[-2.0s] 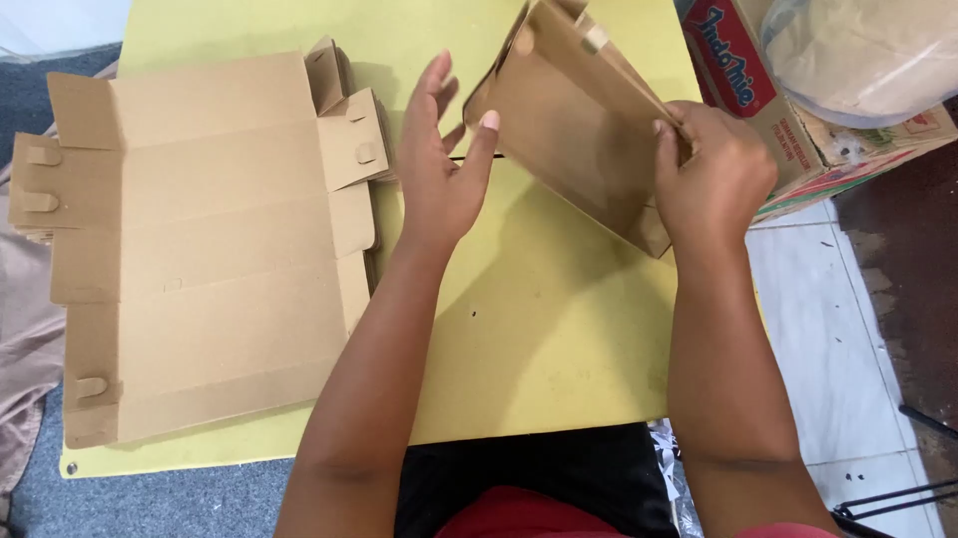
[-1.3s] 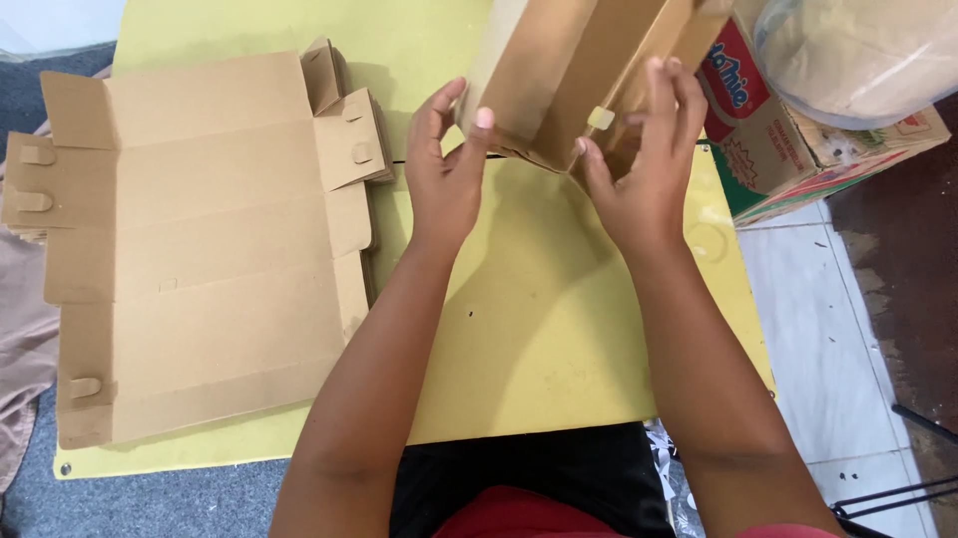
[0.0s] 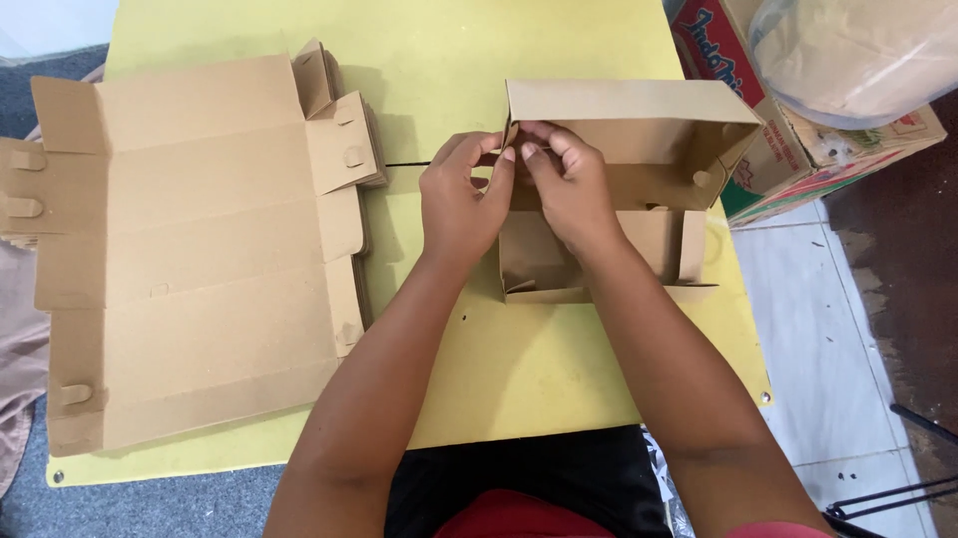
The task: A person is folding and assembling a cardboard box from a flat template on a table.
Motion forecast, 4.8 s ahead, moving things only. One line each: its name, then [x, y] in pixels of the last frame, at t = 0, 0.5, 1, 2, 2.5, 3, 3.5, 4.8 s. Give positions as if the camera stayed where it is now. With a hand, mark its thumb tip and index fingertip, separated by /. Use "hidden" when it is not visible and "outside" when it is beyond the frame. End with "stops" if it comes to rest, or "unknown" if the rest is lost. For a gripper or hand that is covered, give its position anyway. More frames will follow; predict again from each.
brown cardboard box with hinged lid: [621, 187] [628, 190] [628, 191] [626, 194] [587, 162] [576, 149] [566, 163] [548, 128]
left hand: [505, 154]/[508, 139] [518, 153]/[494, 114] [505, 148]/[505, 134] [509, 194]/[507, 165] [458, 141]/[455, 128] [458, 122]/[449, 99] [506, 158]/[508, 155] [493, 147]/[490, 113]
right hand: [525, 147]/[514, 122] [522, 149]/[517, 144] [513, 150]/[510, 144] [519, 186]/[515, 179] [526, 226]/[517, 188] [558, 172]/[550, 163] [560, 165]/[558, 145] [539, 190]/[551, 187]

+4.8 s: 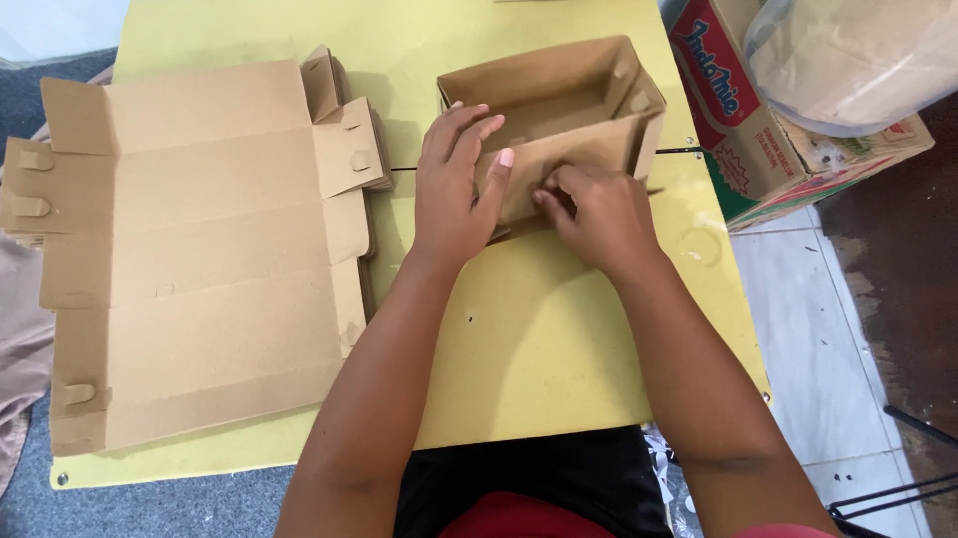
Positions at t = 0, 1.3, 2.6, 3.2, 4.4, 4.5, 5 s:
brown cardboard box with hinged lid: [554, 134] [508, 91] [478, 87] [480, 92] [516, 85] [526, 84] [550, 77]
left hand: [502, 152]/[499, 120] [545, 198]/[531, 186] [519, 159]/[501, 157] [532, 175]/[518, 172] [529, 180]/[535, 174] [544, 187]/[552, 174] [554, 190]/[560, 148]
right hand: [544, 195]/[556, 192] [566, 179]/[570, 164] [591, 151]/[599, 151] [592, 152]/[584, 142] [621, 142]/[619, 111] [635, 136]/[661, 92] [662, 121]/[720, 70]

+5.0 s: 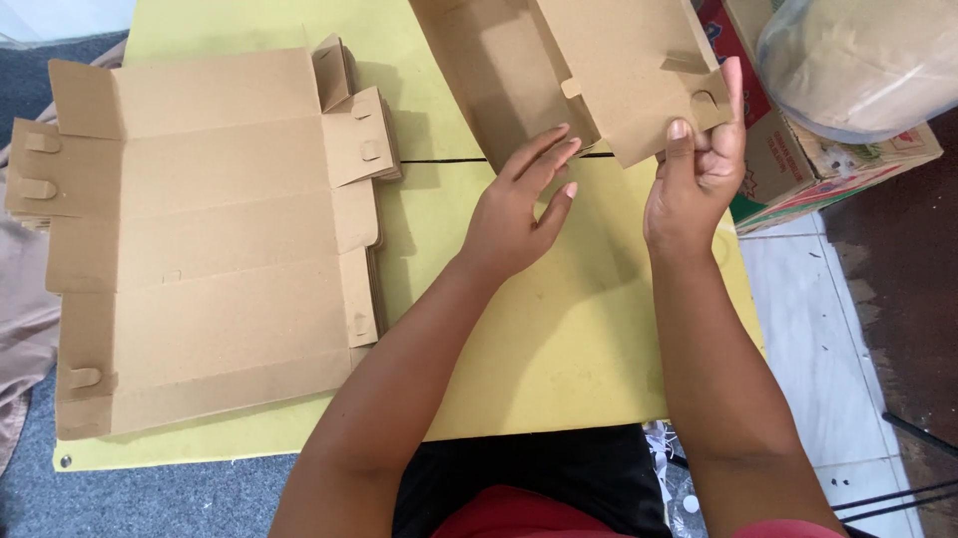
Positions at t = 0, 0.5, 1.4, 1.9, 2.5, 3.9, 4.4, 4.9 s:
brown cardboard box with hinged lid: [566, 72] [470, 87] [576, 63] [547, 65] [541, 67] [542, 71] stops
left hand: [567, 186]/[575, 144] [586, 205]/[560, 144] [552, 152]/[547, 140] [550, 156]/[548, 154] [552, 161]/[545, 161] [557, 165]/[553, 162] [559, 169]/[553, 168] [567, 175]/[557, 175]
right hand: [678, 120]/[737, 70] [589, 154]/[553, 146] [605, 151]/[595, 145] [597, 149]/[589, 148] [591, 152]/[579, 154] [576, 156]/[570, 164] [576, 156]/[574, 166] [573, 160]/[593, 150]

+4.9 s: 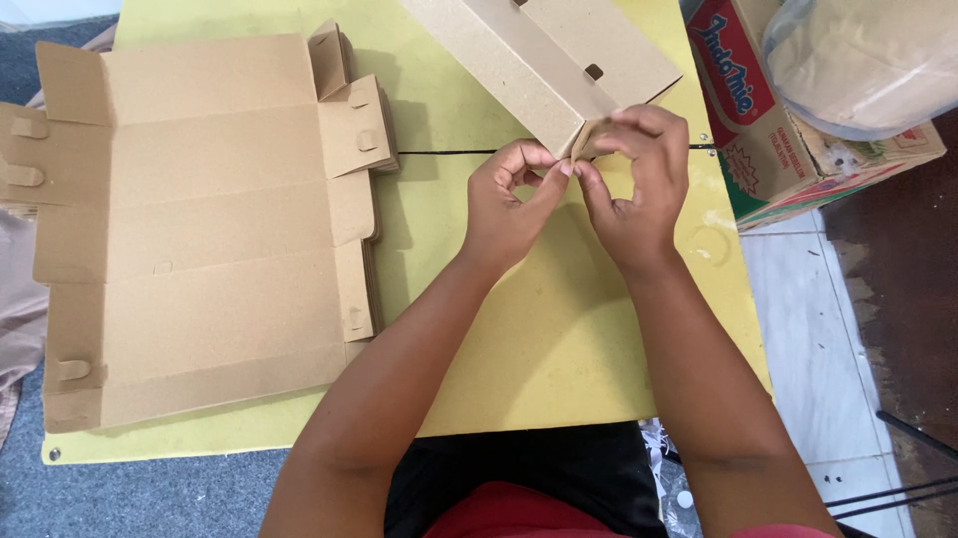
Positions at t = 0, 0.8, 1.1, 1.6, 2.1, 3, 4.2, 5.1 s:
brown cardboard box with hinged lid: [549, 63] [555, 66] [533, 77] [556, 51] [545, 69] [540, 79] [540, 69] [540, 67]
left hand: [568, 166]/[557, 167] [537, 149]/[539, 172] [497, 111]/[493, 99] [528, 147]/[544, 146] [480, 165]/[500, 137] [542, 205]/[525, 198] [532, 179]/[528, 176] [533, 176]/[535, 158]
right hand: [575, 151]/[596, 141] [574, 153]/[598, 112] [545, 174]/[562, 156] [594, 153]/[616, 109] [632, 128]/[620, 104] [566, 170]/[567, 153] [557, 181]/[563, 181] [561, 176]/[560, 174]

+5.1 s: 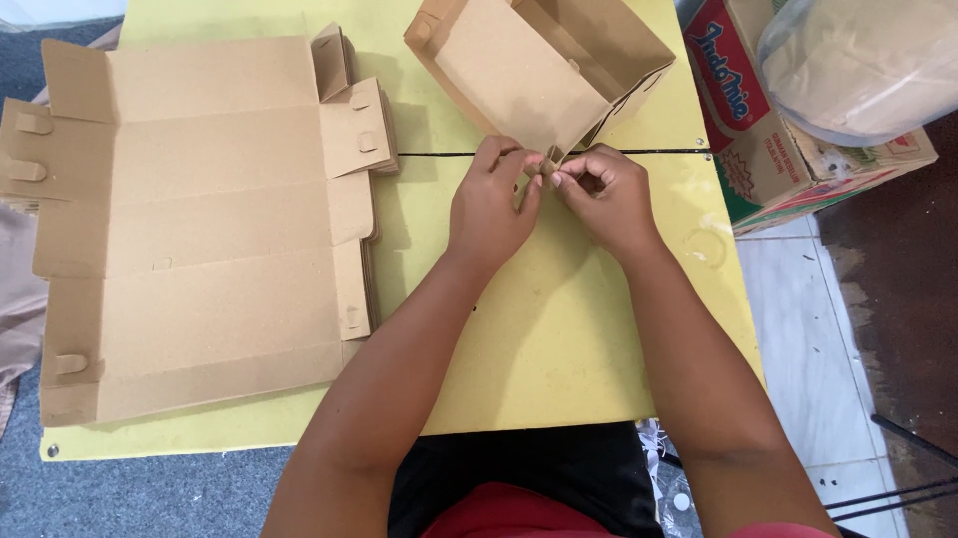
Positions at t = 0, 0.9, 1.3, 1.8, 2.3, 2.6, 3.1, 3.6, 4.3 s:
brown cardboard box with hinged lid: [539, 72] [537, 74] [539, 74] [547, 75] [543, 78] [557, 79] [562, 81] [567, 80] [549, 82]
left hand: [532, 178]/[534, 161] [541, 181]/[535, 167] [533, 175]/[532, 173] [545, 172]/[546, 176] [543, 182]/[536, 180] [547, 179]/[536, 180] [537, 179]/[524, 187] [531, 169]/[531, 173] [530, 162]/[516, 151]
right hand: [559, 179]/[558, 177] [567, 165]/[560, 162] [570, 160]/[564, 135] [566, 169]/[563, 169] [583, 157]/[566, 138] [583, 157]/[569, 132] [587, 156]/[613, 101] [664, 144]/[649, 95] [575, 155]/[575, 156]

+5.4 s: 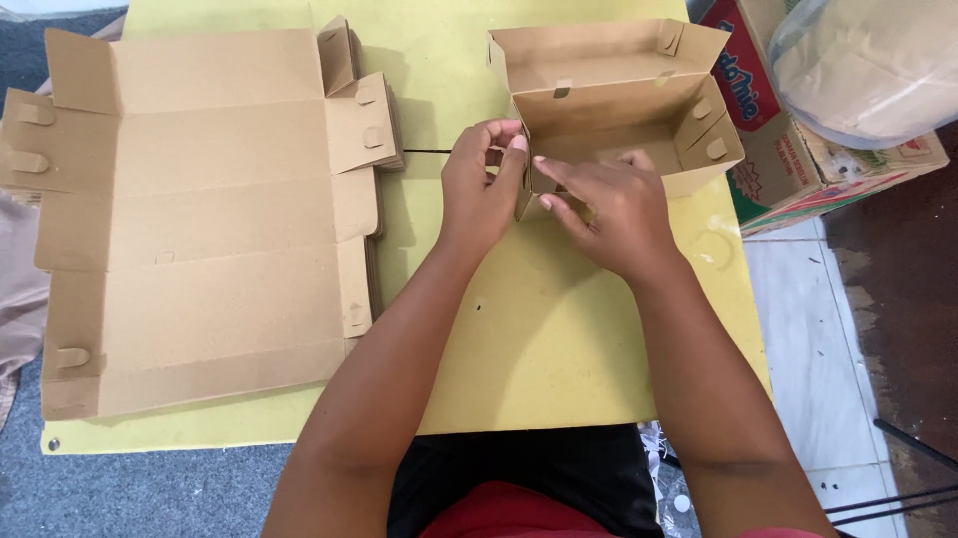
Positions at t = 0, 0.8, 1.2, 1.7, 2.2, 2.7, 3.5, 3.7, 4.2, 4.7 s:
brown cardboard box with hinged lid: [611, 112] [583, 93] [559, 90] [564, 97] [564, 97] [575, 95] [573, 99] [576, 100] [576, 101] [577, 89]
left hand: [515, 141]/[517, 123] [471, 123]/[470, 85] [462, 114]/[437, 73] [437, 113]/[446, 89] [435, 105]/[437, 97] [445, 102]/[438, 95] [439, 107]/[447, 104] [445, 107]/[448, 111] [459, 108]/[453, 104] [446, 147]/[456, 86]
right hand: [548, 195]/[538, 171] [703, 121]/[721, 88] [668, 134]/[653, 117] [651, 124]/[654, 138] [675, 128]/[675, 131] [683, 124]/[691, 115] [684, 125]/[675, 117] [680, 123]/[671, 114] [677, 148]/[703, 182] [662, 156]/[680, 187]

